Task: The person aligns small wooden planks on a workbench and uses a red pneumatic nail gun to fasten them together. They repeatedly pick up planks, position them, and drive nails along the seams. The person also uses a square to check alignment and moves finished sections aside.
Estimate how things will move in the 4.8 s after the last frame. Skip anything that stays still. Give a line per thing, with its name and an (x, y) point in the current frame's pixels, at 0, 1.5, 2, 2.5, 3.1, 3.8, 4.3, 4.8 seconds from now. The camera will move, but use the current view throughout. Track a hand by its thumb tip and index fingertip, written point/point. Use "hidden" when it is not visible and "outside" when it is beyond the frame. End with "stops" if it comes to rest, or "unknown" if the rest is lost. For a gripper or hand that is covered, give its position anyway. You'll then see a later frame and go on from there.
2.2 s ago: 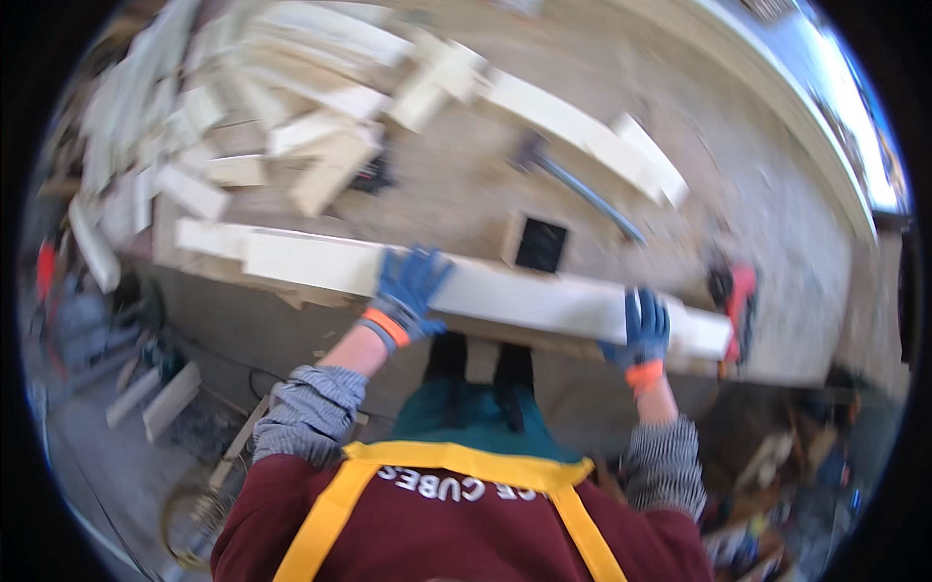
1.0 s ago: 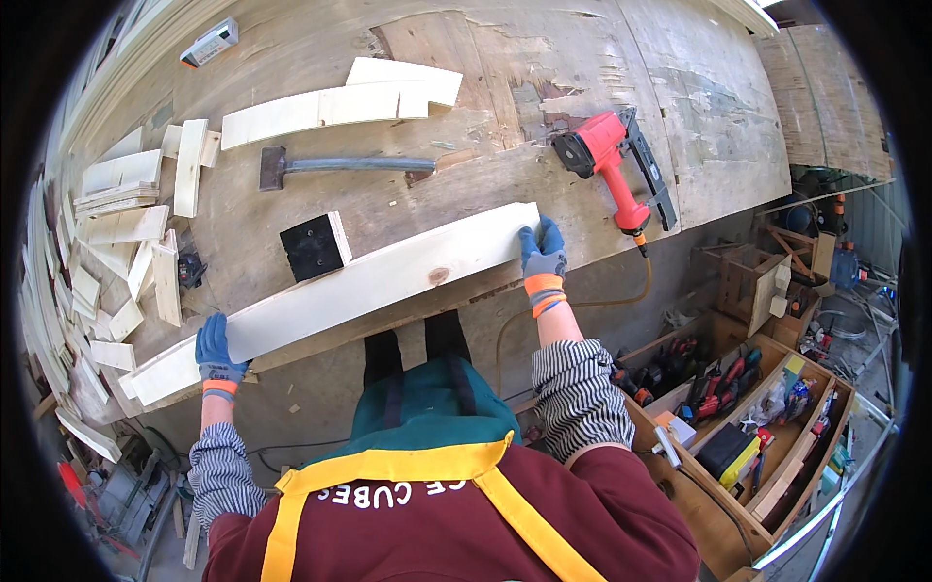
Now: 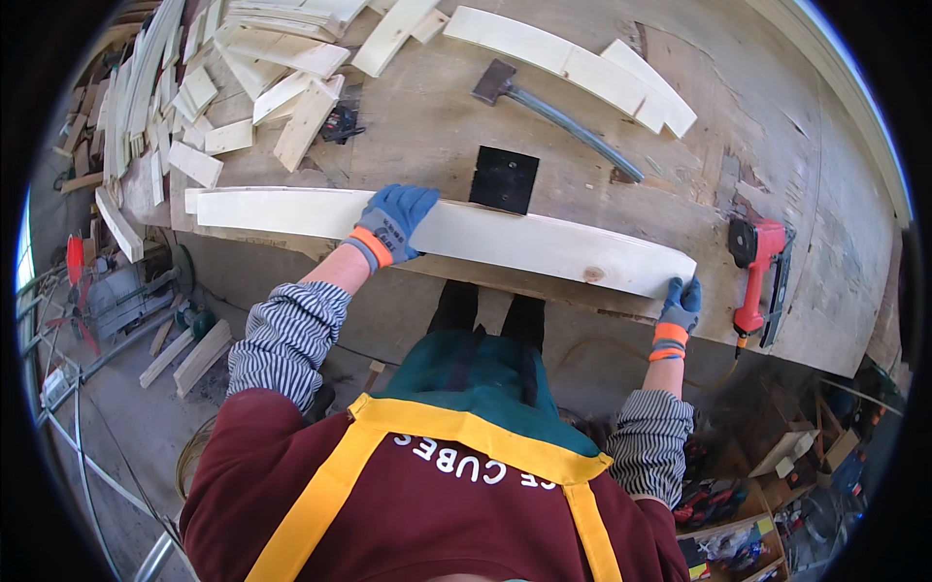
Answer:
long pale wooden plank: (451, 230) (463, 227) (457, 226) (464, 229) (457, 238) (419, 217) (408, 214) (420, 185)
left hand: (426, 240)/(433, 192) (434, 242)/(443, 193) (435, 242)/(444, 188) (440, 249)/(446, 191) (468, 193)/(460, 190) (482, 191)/(469, 193) (476, 193)/(466, 197) (479, 177)/(472, 167)
right hand: (676, 276)/(685, 269) (532, 173)/(548, 141) (567, 205)/(577, 178) (570, 207)/(577, 183) (565, 214)/(573, 187) (574, 210)/(582, 185) (572, 212)/(574, 184) (584, 200)/(587, 175)

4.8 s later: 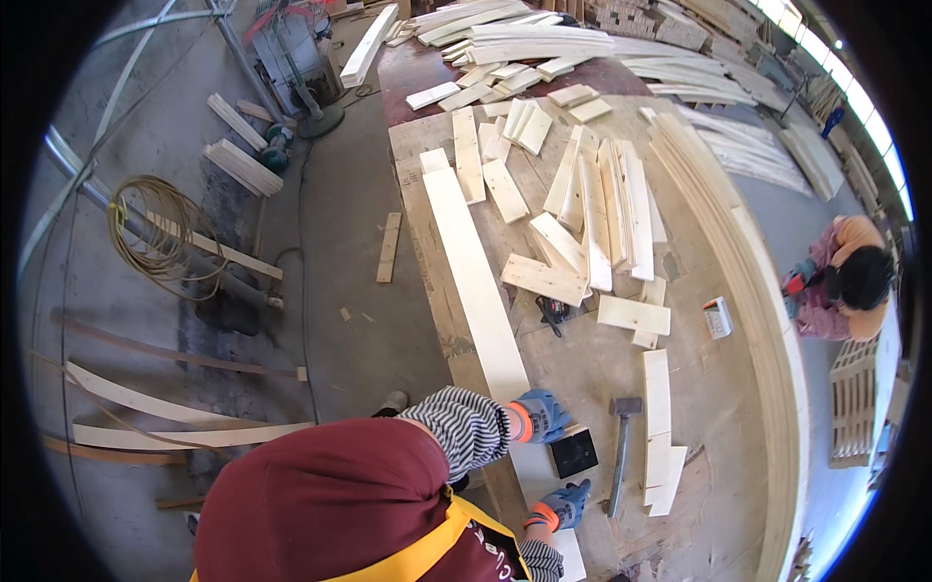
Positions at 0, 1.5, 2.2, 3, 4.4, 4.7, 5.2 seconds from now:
long pale wooden plank: (505, 371) (582, 414) (582, 414) (582, 414) (582, 414) hidden hidden
left hand: (557, 429)/(559, 419) (255, 319)/(258, 326) (281, 290)/(286, 289) (274, 279)/(273, 277) (323, 152)/(324, 159) (317, 113)/(318, 121) (347, 83)/(349, 88)
right hand: (570, 492)/(587, 483) (428, 361)/(441, 363) (329, 280)/(340, 293) (388, 270)/(399, 274) (372, 110)/(389, 114) (344, 88)/(370, 87) (347, 81)/(370, 67)

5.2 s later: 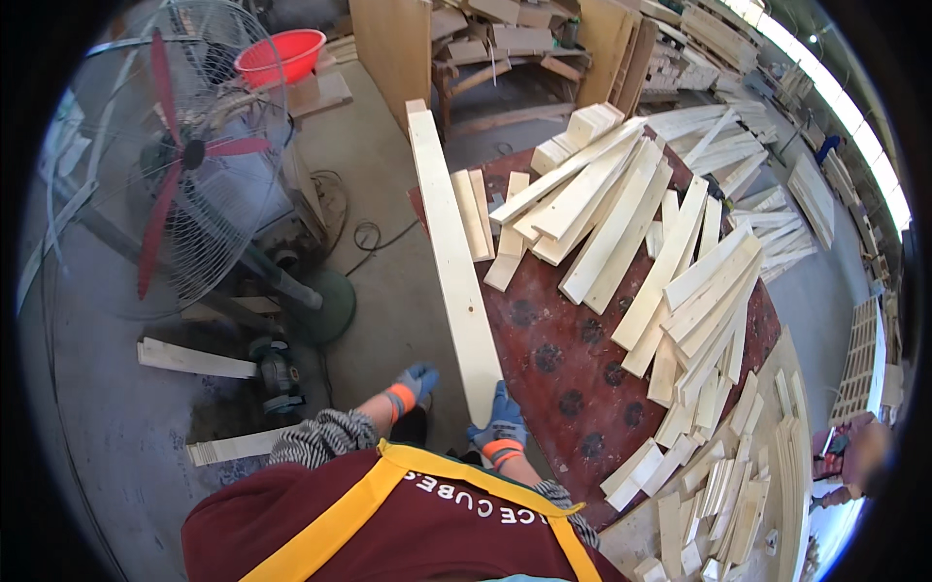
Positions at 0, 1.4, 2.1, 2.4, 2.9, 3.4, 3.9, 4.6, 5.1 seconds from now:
left hand: (436, 374)/(432, 369) (411, 191)/(410, 193) (439, 207)/(432, 213) (447, 185)/(445, 193) (515, 102)/(518, 109) outside (598, 4)/(604, 10) (638, 11)/(639, 8) (629, 17)/(632, 13)
right hand: (472, 427)/(503, 382) (450, 278)/(487, 256) (471, 296)/(487, 275) (458, 241)/(474, 229) (435, 226)/(458, 230) (579, 136)/(595, 133) (660, 111)/(670, 107) (668, 161)/(674, 167) (695, 137)/(697, 142)

